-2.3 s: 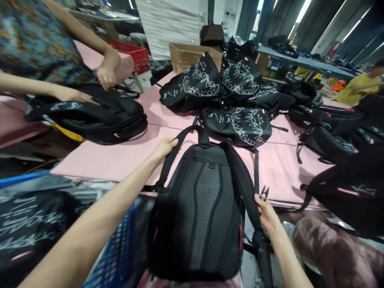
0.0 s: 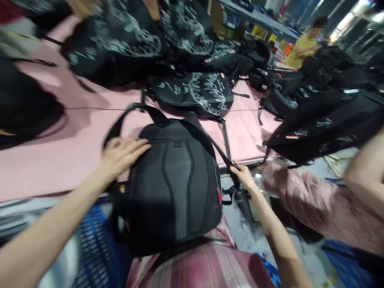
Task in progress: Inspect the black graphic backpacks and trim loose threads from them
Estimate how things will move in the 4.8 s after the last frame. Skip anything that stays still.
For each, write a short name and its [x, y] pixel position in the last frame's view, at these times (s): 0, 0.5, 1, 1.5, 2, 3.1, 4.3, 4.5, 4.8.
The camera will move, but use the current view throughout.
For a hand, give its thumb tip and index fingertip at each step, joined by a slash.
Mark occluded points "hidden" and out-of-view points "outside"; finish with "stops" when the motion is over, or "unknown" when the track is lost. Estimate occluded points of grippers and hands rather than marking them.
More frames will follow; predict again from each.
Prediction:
black backpack with white graphics: [174, 184] [171, 185] [169, 183] [167, 185] [171, 189] [176, 192] stops
small black thread snips: [236, 166] [179, 147] [164, 138] [167, 136] [190, 139] [199, 182] hidden hidden hidden
left hand: [136, 151]/[146, 142] [151, 137]/[156, 137] [151, 136]/[154, 140] [143, 128]/[148, 134] [177, 135]/[172, 141] [173, 176]/[176, 180] [170, 174]/[172, 173] [173, 170]/[176, 164] [177, 170]/[180, 168]
right hand: [231, 166]/[231, 168] [181, 151]/[183, 144] [164, 139]/[165, 138] [168, 137]/[169, 134] [187, 138]/[191, 142] [206, 175]/[193, 172] [181, 155]/[183, 156] stops

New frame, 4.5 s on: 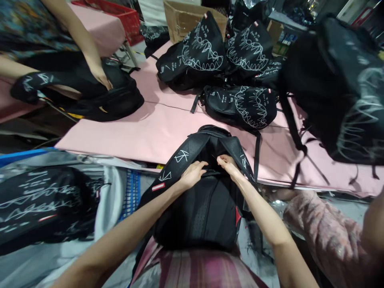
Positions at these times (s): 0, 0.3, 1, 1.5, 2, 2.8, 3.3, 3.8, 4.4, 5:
black backpack with white graphics: [199, 194] [200, 193] [200, 192] [200, 191] [202, 190] [201, 192] [200, 190] [199, 190] [210, 179] [206, 188]
left hand: [204, 170]/[208, 166] [208, 171]/[210, 170] [204, 163]/[204, 166] [212, 159]/[207, 173] [216, 162]/[213, 163] [214, 161]/[213, 163] [213, 156]/[214, 158] [162, 192]/[164, 188] [172, 197]/[175, 185] unknown
right hand: [217, 158]/[217, 160] [216, 160]/[216, 161] [210, 165]/[212, 167] [222, 165]/[222, 165] [222, 168]/[222, 168] [220, 158]/[221, 159] [220, 155]/[221, 157] [236, 196]/[236, 189] [253, 198]/[253, 192] [226, 229]/[225, 235]

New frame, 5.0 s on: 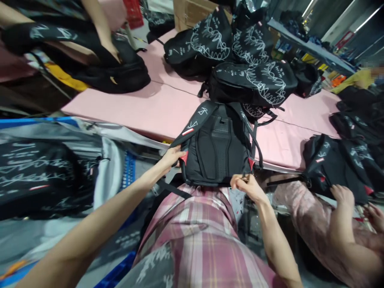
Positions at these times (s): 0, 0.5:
right hand: [234, 176]/[232, 183] [242, 176]/[242, 175]

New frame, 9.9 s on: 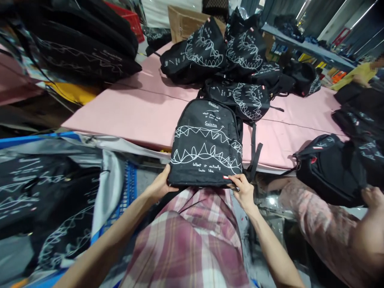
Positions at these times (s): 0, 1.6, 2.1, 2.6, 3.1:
black backpack with white graphics: [207, 146] [217, 157] [208, 159] [207, 158] [212, 155]
small black thread snips: [234, 187] [253, 200] [240, 176] [229, 154] [239, 188]
right hand: [230, 183]/[228, 176] [245, 194]/[245, 199] [246, 174]/[243, 171] [229, 156]/[230, 153] [233, 189]/[230, 189]

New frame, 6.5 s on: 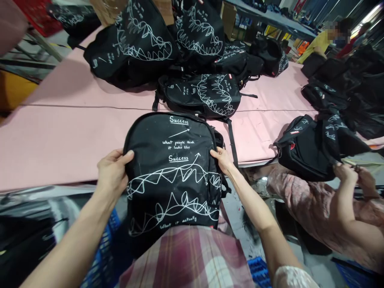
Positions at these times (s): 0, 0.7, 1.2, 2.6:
black backpack with white graphics: [173, 176] [176, 177] [180, 182] [181, 187]
left hand: [135, 154]/[130, 150] [143, 145]/[142, 141] [122, 232]/[137, 228] [184, 184]/[186, 180]
right hand: [210, 152]/[209, 149] [210, 144]/[211, 137] [212, 214]/[208, 222] [204, 169]/[200, 164]

